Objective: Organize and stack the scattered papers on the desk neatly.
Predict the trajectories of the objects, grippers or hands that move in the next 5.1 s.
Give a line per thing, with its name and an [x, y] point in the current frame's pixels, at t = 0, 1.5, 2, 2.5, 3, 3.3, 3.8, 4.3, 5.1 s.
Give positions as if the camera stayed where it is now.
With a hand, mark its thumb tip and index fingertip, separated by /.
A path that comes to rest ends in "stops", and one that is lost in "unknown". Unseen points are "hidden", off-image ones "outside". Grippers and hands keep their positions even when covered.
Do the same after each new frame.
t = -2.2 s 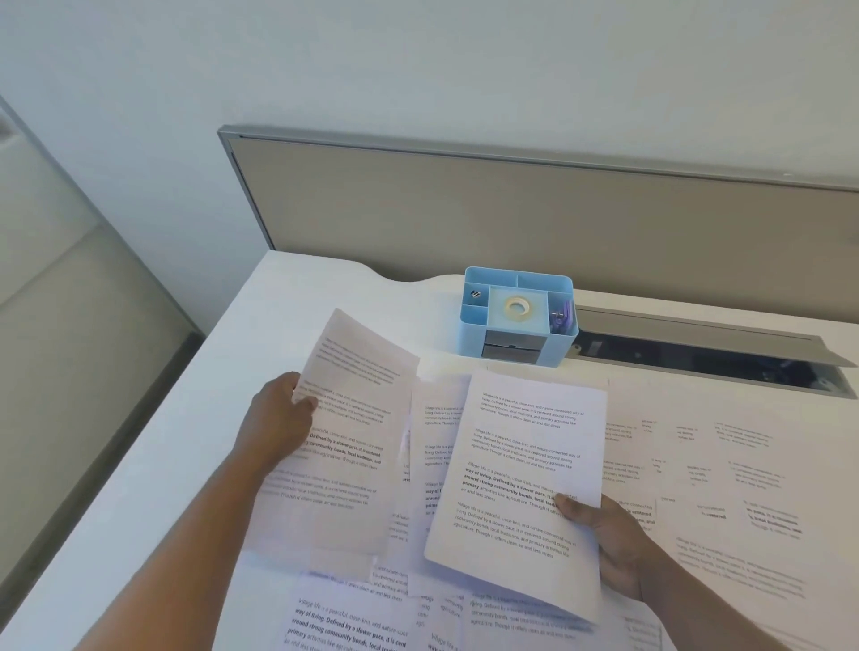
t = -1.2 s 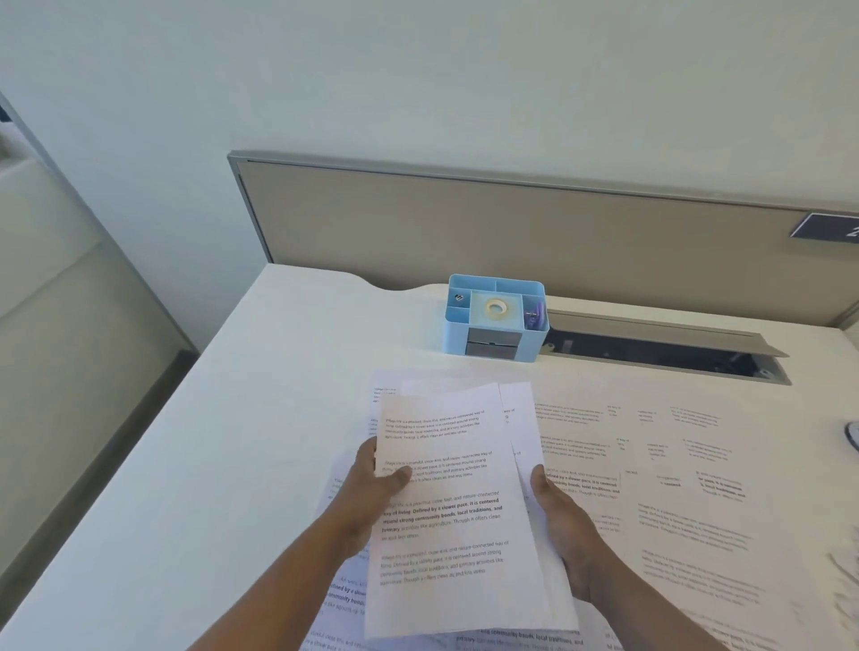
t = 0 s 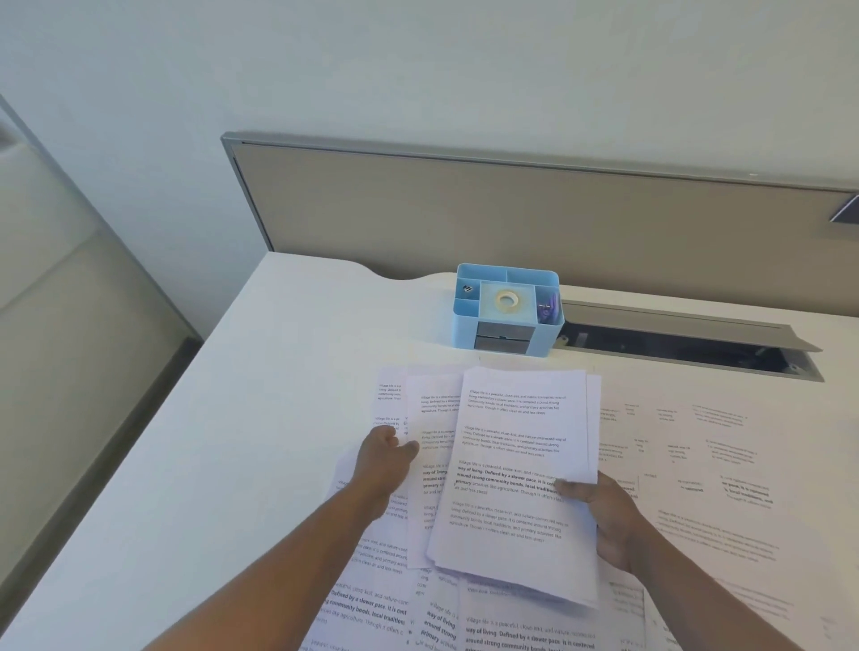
stack of printed papers: [518, 481] [521, 486] [530, 468] [600, 502] [542, 562] [554, 574] [571, 509] [581, 550] [564, 536]
hole-punched printed sheets: [432, 450] [420, 381] [430, 353] [498, 518] hidden hidden hidden hidden hidden
left hand: [413, 440]/[392, 427] [357, 353]/[369, 362] [354, 322]/[368, 324] [421, 461]/[436, 459] [471, 521]/[466, 497] [484, 533]/[479, 512] [499, 530]/[499, 501] [510, 582]/[522, 538] [505, 571]/[511, 542]
right hand: [553, 493]/[547, 473] [551, 495]/[545, 476] [556, 481]/[551, 461] [568, 527]/[558, 498] [623, 507]/[572, 521] [602, 555]/[581, 523] [623, 542]/[612, 519] [624, 557]/[619, 544] [604, 572]/[609, 551]

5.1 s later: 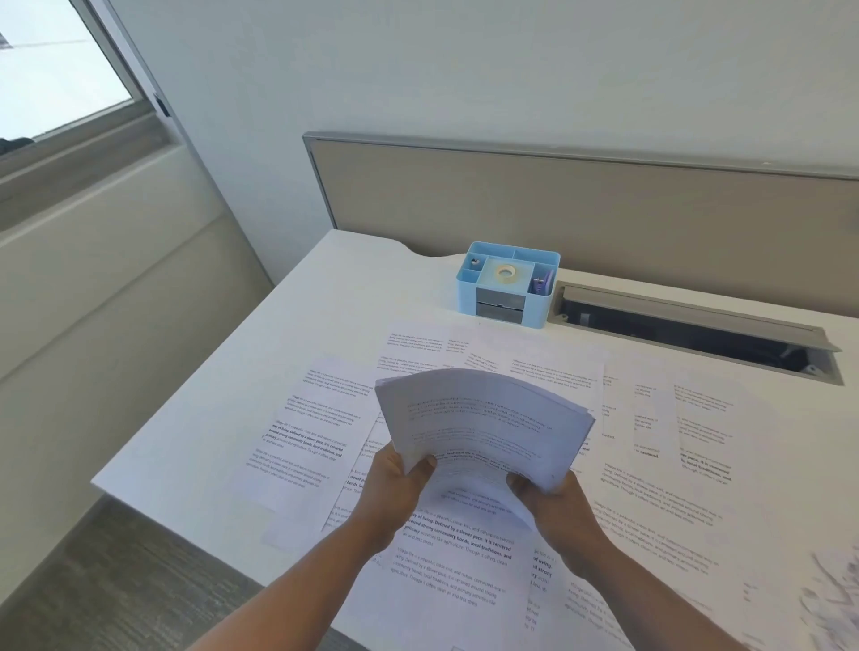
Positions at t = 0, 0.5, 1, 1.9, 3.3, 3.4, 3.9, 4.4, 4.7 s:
stack of printed papers: [479, 436] [476, 435] [473, 441] [439, 439] [400, 429] [397, 432] [428, 440] [530, 513] [555, 534]
hole-punched printed sheet: hidden hidden hidden hidden [663, 574] [663, 574] [663, 574] [663, 574] [672, 601]
left hand: [430, 455]/[439, 435] [427, 458]/[436, 442] [430, 458]/[430, 440] [313, 427]/[279, 405] [370, 403]/[371, 382] [367, 404]/[366, 382] [398, 436]/[416, 431] [493, 492]/[504, 484] [517, 507]/[527, 503]
right hand: [507, 470]/[505, 446] [503, 473]/[503, 450] [505, 456]/[498, 457] [457, 451]/[457, 452] [438, 407]/[432, 418] [419, 421]/[428, 423] [460, 469]/[463, 449] [627, 559]/[645, 538] [702, 612]/[746, 597]

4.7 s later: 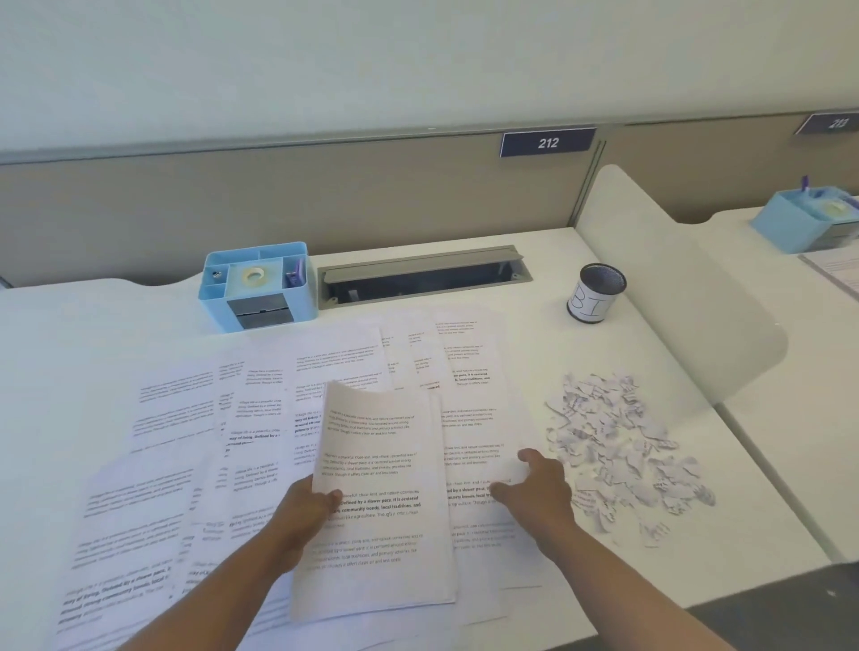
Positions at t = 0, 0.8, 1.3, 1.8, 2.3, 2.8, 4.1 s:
stack of printed papers: [380, 497] [374, 499] [347, 508] [380, 498] [378, 497] [310, 442] [272, 443]
hole-punched printed sheet: [483, 490] [508, 463] [458, 467] hidden hidden hidden hidden
printed paper sheets: [423, 360] [423, 360] [423, 360] [423, 360] [423, 360] [421, 389] [402, 389]
left hand: [339, 494]/[347, 484] [338, 504]/[345, 494] [336, 469]/[349, 485] [355, 497]/[351, 489] [351, 503]/[350, 489] [282, 447]/[280, 435] [241, 447]/[242, 437]
right hand: [493, 486]/[517, 456] [563, 446]/[551, 454] [514, 465]/[498, 460] [444, 486]/[427, 473] [480, 445]/[489, 420] [430, 406]/[441, 389] [437, 399]/[430, 388]

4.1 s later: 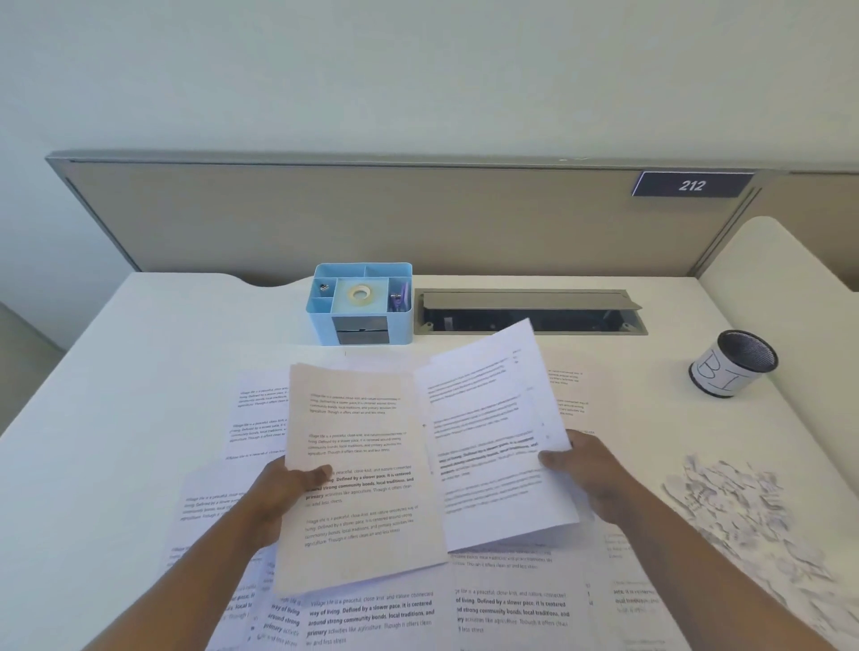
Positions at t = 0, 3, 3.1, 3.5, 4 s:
stack of printed papers: [362, 477] hidden [445, 485] [457, 492] [455, 496]

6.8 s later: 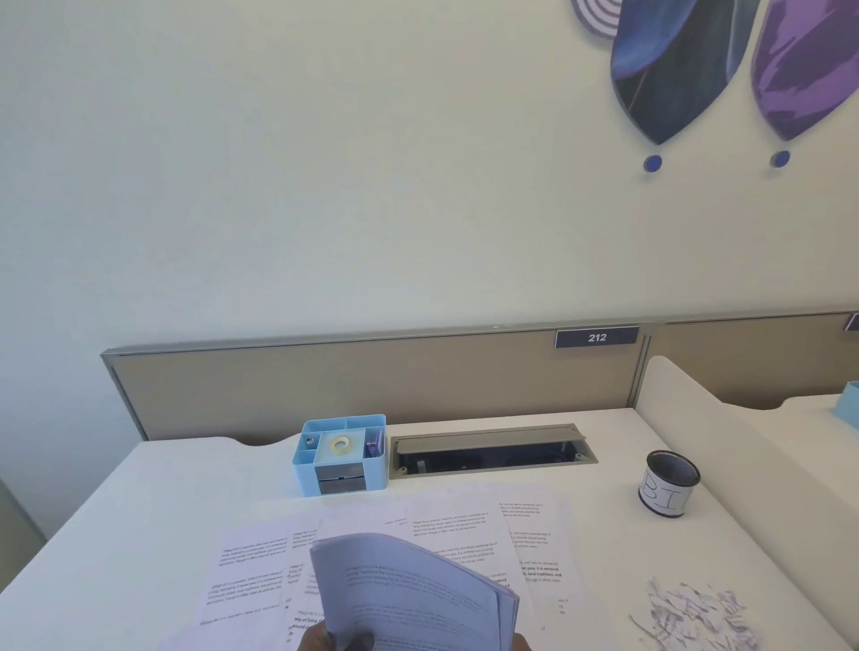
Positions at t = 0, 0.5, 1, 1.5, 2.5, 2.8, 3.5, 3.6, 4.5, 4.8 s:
stack of printed papers: hidden hidden hidden [372, 648] outside outside outside outside [302, 632] [318, 636]
printed paper sheets: [210, 644] [210, 644] [210, 644] [210, 644] outside outside [104, 632] [144, 643] hidden hidden

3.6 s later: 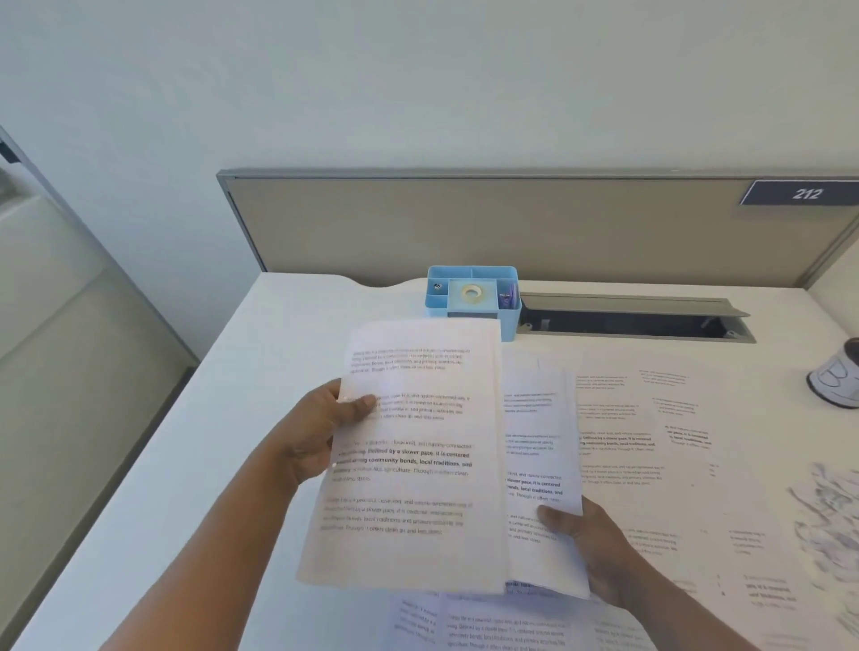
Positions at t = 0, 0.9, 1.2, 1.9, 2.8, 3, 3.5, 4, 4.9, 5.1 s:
stack of printed papers: [540, 481] [489, 458] [512, 465] [504, 460] [494, 442] [502, 436] [510, 425] [506, 428] [500, 436] [516, 434]
printed paper sheets: [393, 402] [393, 402] [393, 402] [393, 402] [401, 429] [404, 426] [423, 407] [430, 400] [375, 345] [399, 358]
left hand: [377, 409]/[384, 398] [444, 436]/[437, 417] [457, 449]/[450, 423] [457, 453]/[466, 447] [386, 412]/[373, 416] [391, 411]/[386, 411] [430, 397]/[416, 394] [435, 405]/[422, 406] [345, 311]/[336, 297] [355, 318]/[346, 294]
right hand: [536, 517]/[529, 498] [536, 498]/[528, 480] [544, 497]/[544, 468] [537, 469]/[531, 462] [519, 443]/[516, 440] [526, 441]/[521, 436] [529, 438]/[521, 432] [528, 439]/[521, 433] [520, 441]/[516, 436] [516, 440]/[513, 431]

